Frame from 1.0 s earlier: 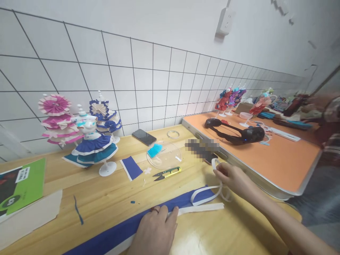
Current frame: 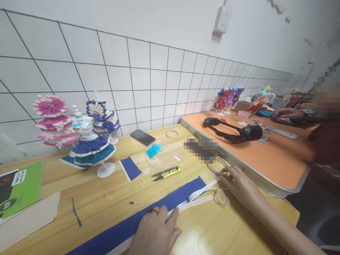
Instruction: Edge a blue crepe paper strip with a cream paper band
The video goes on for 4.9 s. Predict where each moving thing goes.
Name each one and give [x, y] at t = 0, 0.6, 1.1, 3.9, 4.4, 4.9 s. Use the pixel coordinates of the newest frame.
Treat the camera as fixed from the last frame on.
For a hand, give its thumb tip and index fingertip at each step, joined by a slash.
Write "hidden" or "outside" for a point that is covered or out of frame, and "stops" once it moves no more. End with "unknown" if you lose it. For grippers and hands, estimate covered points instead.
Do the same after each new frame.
left hand: [176, 233]/[178, 212] [176, 232]/[177, 211] [176, 231]/[178, 210] [177, 197]/[186, 189] [180, 202]/[187, 184] [181, 201]/[187, 186]
right hand: [221, 176]/[221, 175] [207, 181]/[205, 184] [223, 179]/[218, 177] unknown

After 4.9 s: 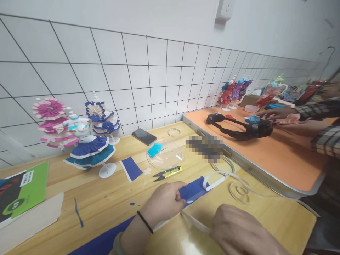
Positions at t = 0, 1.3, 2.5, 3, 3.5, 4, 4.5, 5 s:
cream paper band: [181, 212] [191, 201] [170, 225] stops
left hand: [183, 203]/[188, 187] [186, 201]/[185, 206] [184, 200]/[184, 206] [184, 199]/[184, 204] [186, 201]/[186, 196] [177, 195]/[175, 193] [176, 208]/[175, 200] [178, 204]/[175, 200]
right hand: [220, 241]/[213, 244] [208, 189]/[198, 187] [225, 180]/[221, 183] [211, 206]/[199, 197] [209, 208]/[197, 199] [207, 213]/[193, 203] [206, 221]/[189, 205] [208, 220]/[191, 204]

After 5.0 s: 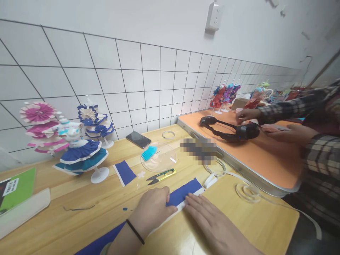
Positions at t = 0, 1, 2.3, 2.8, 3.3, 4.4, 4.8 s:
yellow and black thread snips: [161, 176] [161, 176] [157, 175] [213, 185] [218, 200] [216, 199] outside
left hand: [172, 208]/[169, 203] [176, 213]/[168, 203] [175, 214]/[168, 205] [170, 197]/[168, 194] [173, 203]/[171, 203] [100, 246]/outside outside
right hand: [200, 222]/[184, 206] [208, 213]/[194, 198] [161, 178]/[159, 178] [219, 185]/[214, 184] [219, 206]/[211, 198] [221, 214]/[216, 202] outside

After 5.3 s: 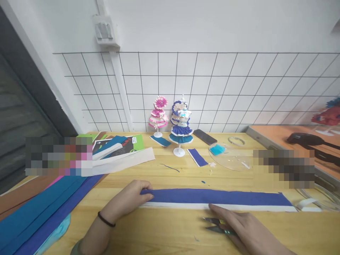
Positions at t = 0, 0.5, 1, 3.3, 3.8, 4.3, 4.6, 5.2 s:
yellow and black thread snips: [219, 226] [188, 231] [147, 234] hidden [193, 245] stops
left hand: [152, 195]/[153, 198] [144, 198]/[137, 202] [139, 198]/[133, 202] [134, 192]/[126, 200] [136, 198]/[128, 206] [133, 204]/[133, 207] [135, 196]/[135, 201] [141, 188]/[137, 192]
right hand: [232, 228]/[211, 206] [198, 228]/[180, 215] [155, 225]/[147, 224] unknown

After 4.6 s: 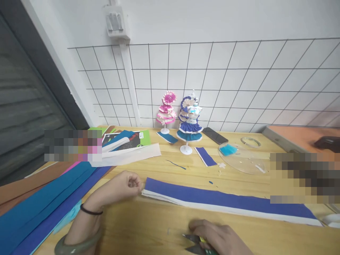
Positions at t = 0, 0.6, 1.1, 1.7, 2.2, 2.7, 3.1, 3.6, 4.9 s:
blue crepe paper strip: [223, 199] [224, 199] [224, 200] [223, 199] [223, 199] [222, 199] [220, 199] [214, 196] [214, 196]
cream paper band: [224, 209] [225, 210] [225, 210] [223, 210] [223, 209] [222, 209] [221, 209] [215, 207] [215, 207]
left hand: [141, 190]/[140, 195] [147, 183]/[143, 186] [144, 170]/[144, 178] [149, 184]/[143, 181] [152, 183]/[149, 186] [154, 182]/[152, 176] [149, 195]/[154, 172] [157, 196]/[161, 172] [165, 195]/[166, 177]
right hand: [200, 247]/[192, 241] [200, 244]/[193, 240] [200, 246]/[193, 242] [201, 244]/[192, 241] [201, 245]/[192, 242] [199, 243]/[192, 242] [200, 244]/[192, 240] [205, 254]/[197, 243] [190, 237]/[187, 221]

